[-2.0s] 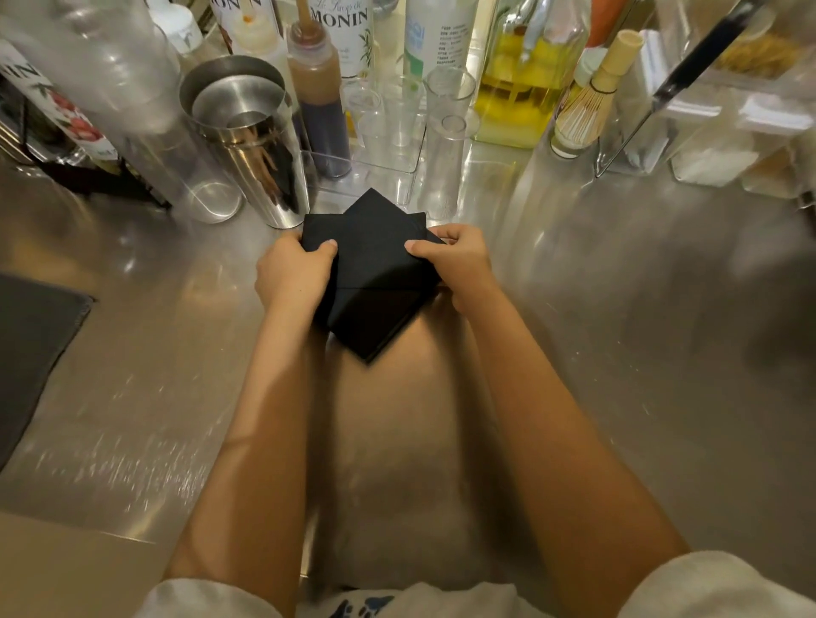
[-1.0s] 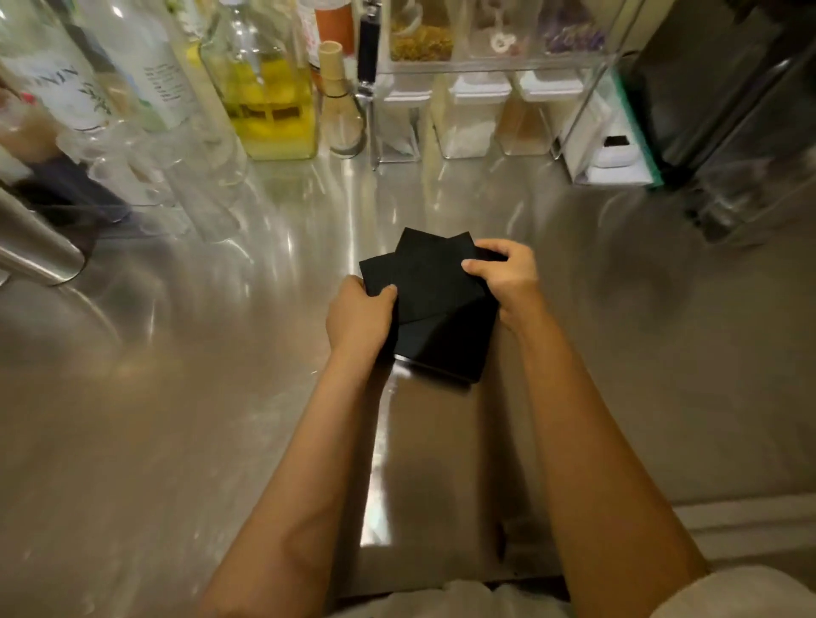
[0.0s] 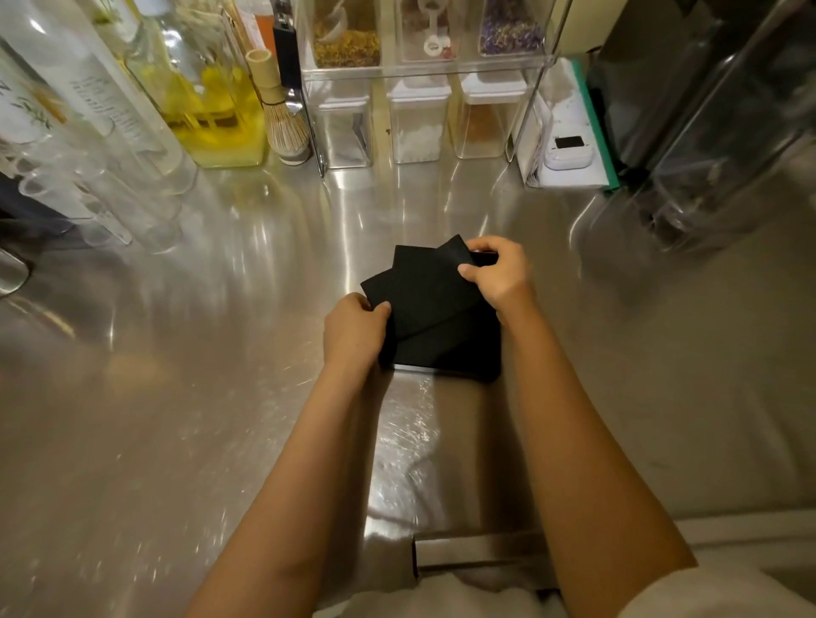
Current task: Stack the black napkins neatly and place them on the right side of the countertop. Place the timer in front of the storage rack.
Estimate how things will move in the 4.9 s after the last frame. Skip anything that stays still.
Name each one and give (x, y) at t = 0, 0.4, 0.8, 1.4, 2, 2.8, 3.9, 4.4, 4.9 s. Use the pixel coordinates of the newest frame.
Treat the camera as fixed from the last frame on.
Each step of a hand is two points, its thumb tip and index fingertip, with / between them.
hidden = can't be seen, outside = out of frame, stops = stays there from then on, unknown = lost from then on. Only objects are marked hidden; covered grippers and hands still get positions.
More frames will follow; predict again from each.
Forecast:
stack of black napkins: (435, 307) (443, 311) (444, 310) (445, 310) (449, 309) (589, 243) (594, 230) (602, 233) (602, 233)
left hand: (387, 301)/(381, 316) (388, 276)/(393, 275) (385, 284)/(392, 285) (384, 287)/(385, 311) (394, 286)/(397, 311) (539, 231)/(539, 229) (545, 215)/(539, 218) (548, 184)/(550, 162) (573, 151)/(557, 128)
right hand: (461, 266)/(464, 245) (495, 268)/(503, 277) (498, 283)/(504, 284) (499, 281)/(503, 283) (507, 282)/(503, 289) (631, 210)/(623, 224) (618, 221)/(636, 196) (619, 175)/(617, 156) (577, 150)/(561, 120)

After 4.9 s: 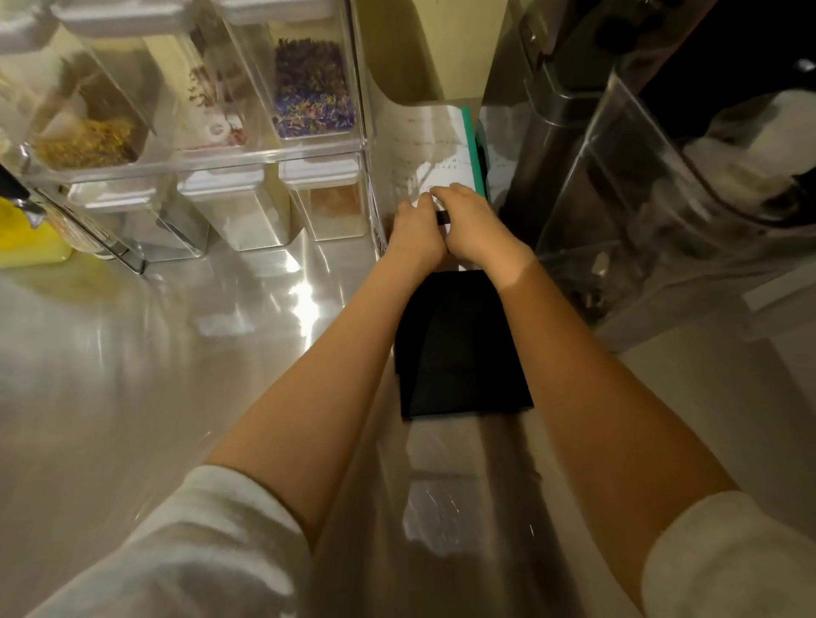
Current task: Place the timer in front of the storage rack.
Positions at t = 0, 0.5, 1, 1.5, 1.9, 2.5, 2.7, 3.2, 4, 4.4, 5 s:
white digital timer with blue buttons: (441, 223) (442, 228) (462, 251) (408, 339) (345, 363) (193, 384) (172, 360) (136, 236) (149, 192) (150, 213) (141, 228)
left hand: (443, 231)/(428, 200) (446, 263)/(429, 202) (459, 276)/(449, 201) (367, 303)/(393, 309) (308, 351)/(335, 349) (175, 303)/(196, 313) (148, 284)/(159, 301) (128, 210)/(137, 197) (128, 174)/(132, 140) (135, 207)/(144, 172) (118, 223)/(121, 194)
right hand: (448, 229)/(431, 190) (454, 243)/(449, 189) (465, 282)/(479, 200) (433, 297)/(411, 317) (377, 316)/(357, 329) (193, 339)/(204, 313) (181, 323)/(198, 299) (182, 115)/(167, 24) (203, 61)/outside (232, 137)/(211, 118) (179, 207)/(180, 192)

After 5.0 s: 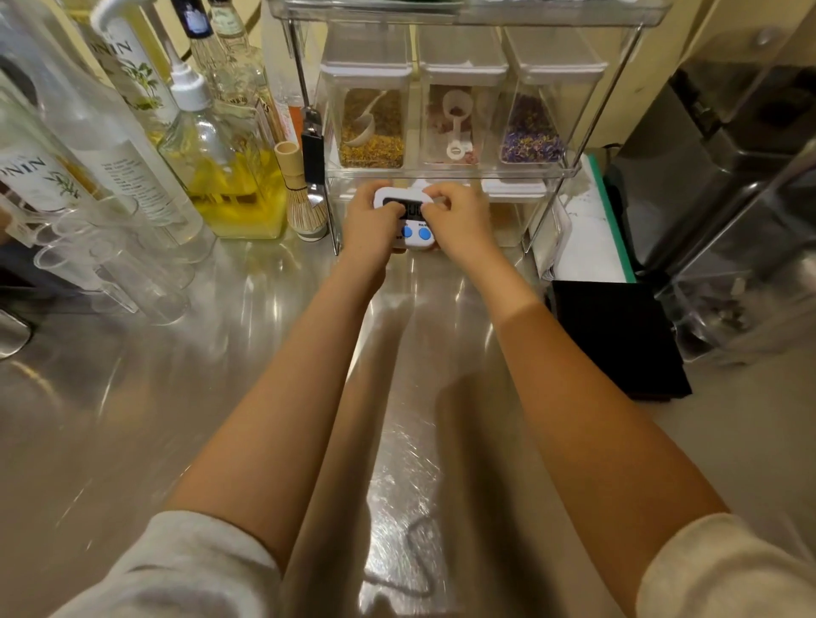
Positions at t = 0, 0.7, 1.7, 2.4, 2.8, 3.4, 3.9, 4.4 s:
white digital timer with blue buttons: (408, 215) (427, 151) (394, 158) (386, 151) (388, 154) (373, 142) stops
clear lidded container of yellow dried flowers: (370, 113) (370, 113) (371, 82) stops
left hand: (395, 210)/(398, 190) (390, 124)/(385, 111) (393, 120)/(356, 88) (374, 133)/(364, 93) (379, 145)/(359, 103) (382, 160)/(359, 126) (361, 160)/(374, 136) (366, 157)/(371, 130)
right hand: (431, 204)/(422, 194) (454, 125)/(442, 113) (405, 133)/(412, 89) (407, 133)/(410, 92) (408, 125)/(400, 111) (379, 142)/(380, 135) (376, 144)/(385, 164) (383, 146)/(397, 158)

